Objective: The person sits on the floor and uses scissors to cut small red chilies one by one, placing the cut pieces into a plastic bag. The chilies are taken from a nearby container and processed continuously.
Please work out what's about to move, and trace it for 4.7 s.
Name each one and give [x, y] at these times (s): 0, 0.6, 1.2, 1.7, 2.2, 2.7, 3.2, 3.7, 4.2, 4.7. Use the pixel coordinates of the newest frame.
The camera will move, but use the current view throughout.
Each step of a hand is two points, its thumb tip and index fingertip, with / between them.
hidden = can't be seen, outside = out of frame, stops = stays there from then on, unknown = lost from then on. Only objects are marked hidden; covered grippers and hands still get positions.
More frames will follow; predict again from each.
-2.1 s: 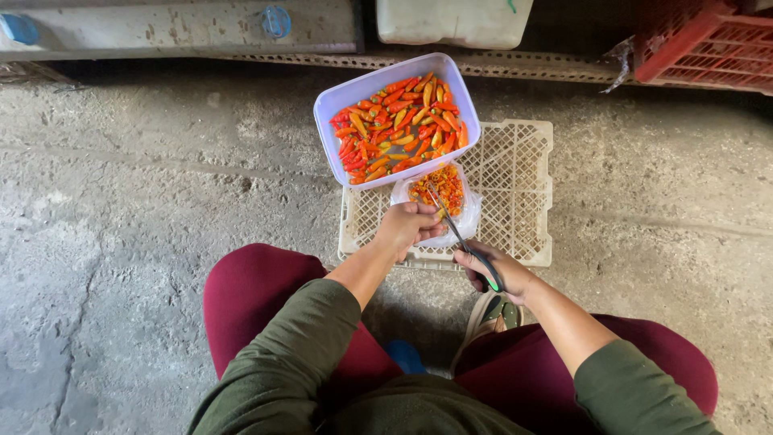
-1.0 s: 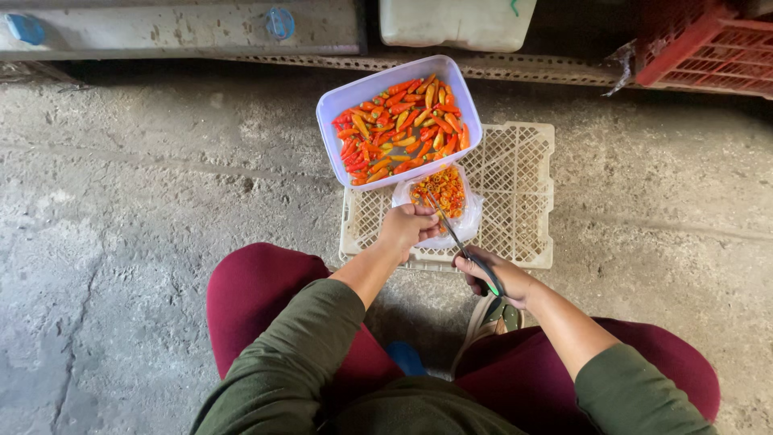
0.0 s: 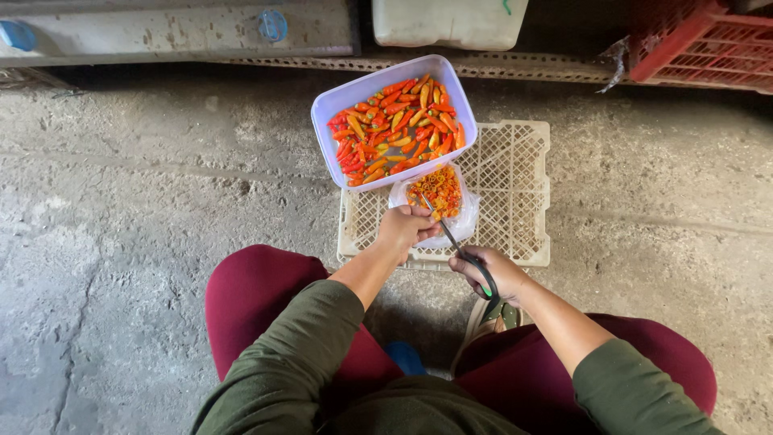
black and green scissors: [459, 248] [459, 247] [457, 247] [455, 246] [457, 246] [457, 247] [479, 244] [470, 239] [467, 241] [487, 241]
handful of red and orange chilies: hidden hidden hidden hidden hidden hidden [421, 138] [436, 117] [410, 135] [398, 136]
left hand: [430, 219]/[428, 215] [431, 218]/[430, 216] [429, 218]/[429, 215] [430, 215]/[428, 215] [431, 215]/[428, 213] [432, 215]/[428, 215] [423, 174]/[423, 172] [435, 125]/[451, 116] [411, 142]/[417, 136] [410, 143]/[402, 135]
right hand: [450, 261]/[457, 272] [452, 259]/[453, 267] [450, 262]/[452, 267] [448, 262]/[455, 271] [449, 260]/[450, 265] [450, 261]/[454, 269] [460, 257]/[472, 262] [472, 264]/[484, 257] [465, 265]/[481, 254] [466, 245]/[474, 242]

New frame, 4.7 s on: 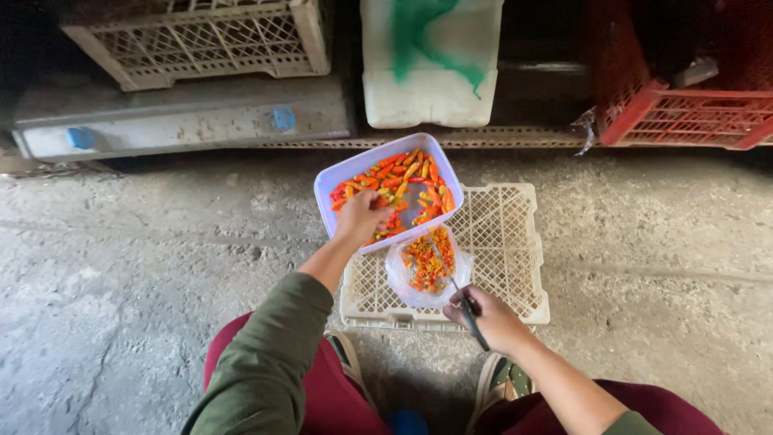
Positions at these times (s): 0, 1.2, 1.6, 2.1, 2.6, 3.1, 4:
black and green scissors: [464, 304] [446, 298] [444, 300] stops
handful of red and orange chilies: [379, 205] [409, 269] stops
left hand: [390, 212]/[383, 204] [415, 270]/[412, 265] [416, 272]/[415, 268] [411, 267]/[410, 264] [416, 273]/[415, 268] [413, 268]/[412, 265] [419, 271]/[415, 268]
right hand: [442, 310]/[453, 305] [438, 315]/[438, 316] [438, 314]/[441, 321] [436, 313]/[438, 317] stops

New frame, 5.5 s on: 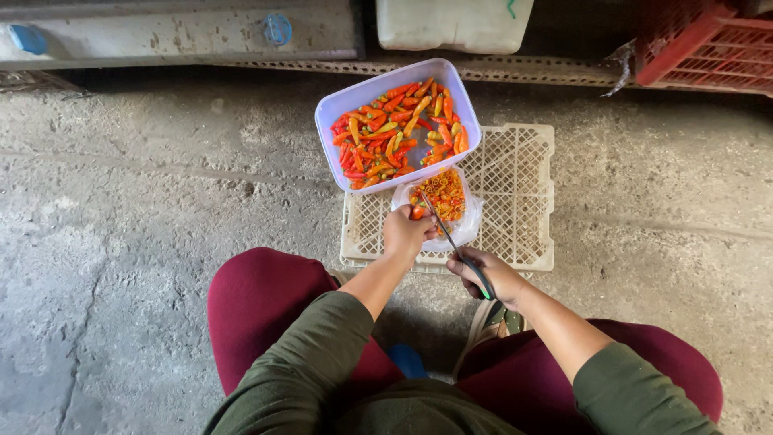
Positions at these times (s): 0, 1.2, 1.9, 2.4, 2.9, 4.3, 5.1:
handful of red and orange chilies: [422, 216] [433, 224] stops

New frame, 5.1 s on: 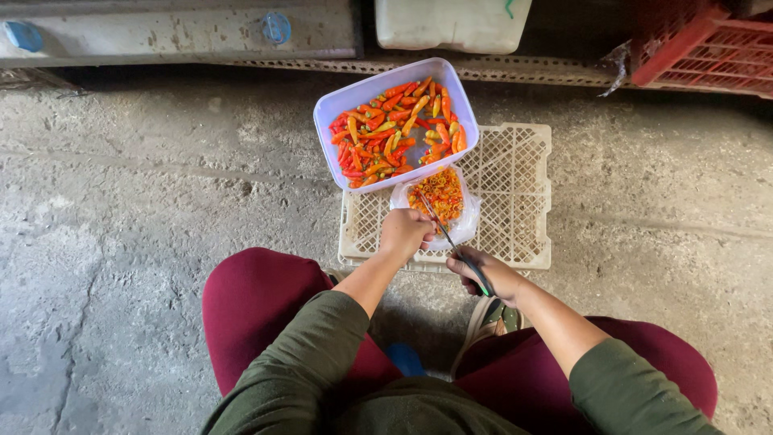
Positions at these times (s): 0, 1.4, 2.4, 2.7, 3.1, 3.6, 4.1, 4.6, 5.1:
black and green scissors: [455, 248] [454, 248] [487, 252] [495, 192] [483, 169] [507, 169] [512, 199] [497, 231] [555, 261]
clear plastic bag of chopped chilies: [437, 207] [437, 207] [440, 206] [438, 200] [440, 199] [442, 205] [452, 201] [462, 207] [456, 202]
left hand: [431, 226]/[431, 229] [432, 215]/[428, 216] [410, 212]/[408, 198] [406, 199]/[402, 192] [399, 195]/[396, 180] [405, 218]/[401, 186] [427, 214]/[428, 207] [421, 207]/[424, 175] [404, 173]/[394, 154]
right hand: [446, 259]/[449, 267] [446, 260]/[451, 271] [471, 267]/[489, 272] [481, 215]/[495, 207] [482, 173]/[485, 166] [484, 192]/[511, 173] [490, 216]/[509, 217] [479, 256]/[502, 262] [547, 299]/[572, 292]

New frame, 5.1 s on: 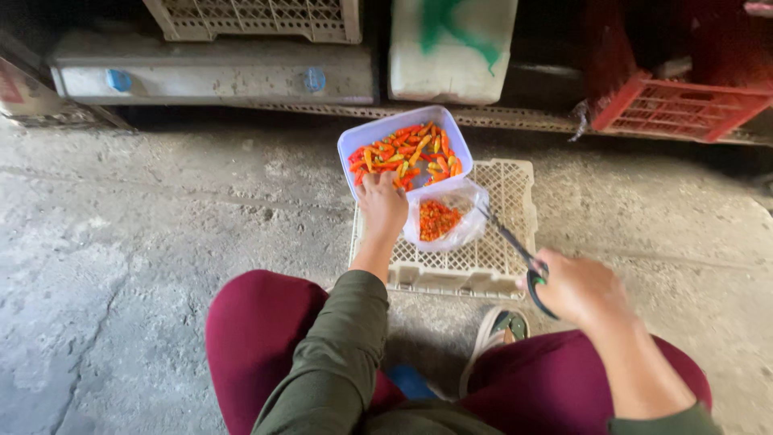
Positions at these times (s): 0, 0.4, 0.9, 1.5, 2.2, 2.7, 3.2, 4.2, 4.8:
black and green scissors: [522, 253] [479, 264] [467, 251] [497, 272] [477, 253] [463, 251] [458, 251] stops
handful of red chilies: hidden hidden [391, 166] [401, 151] [447, 227] [441, 229] [437, 235] [438, 230] [436, 228]
left hand: [400, 189]/[393, 174] [392, 173]/[396, 166] [400, 176]/[403, 173] [415, 157]/[411, 151] [440, 227]/[442, 227] [436, 235]/[441, 233] [433, 238]/[437, 233] [432, 234]/[435, 227] [433, 231]/[435, 228]
right hand: [515, 282]/[538, 280] [480, 287]/[496, 280] [468, 273]/[484, 265] [488, 288]/[506, 282] [472, 264]/[469, 272] [456, 260]/[454, 262] [452, 268]/[454, 272] [445, 257]/[447, 270] [446, 253]/[444, 261]

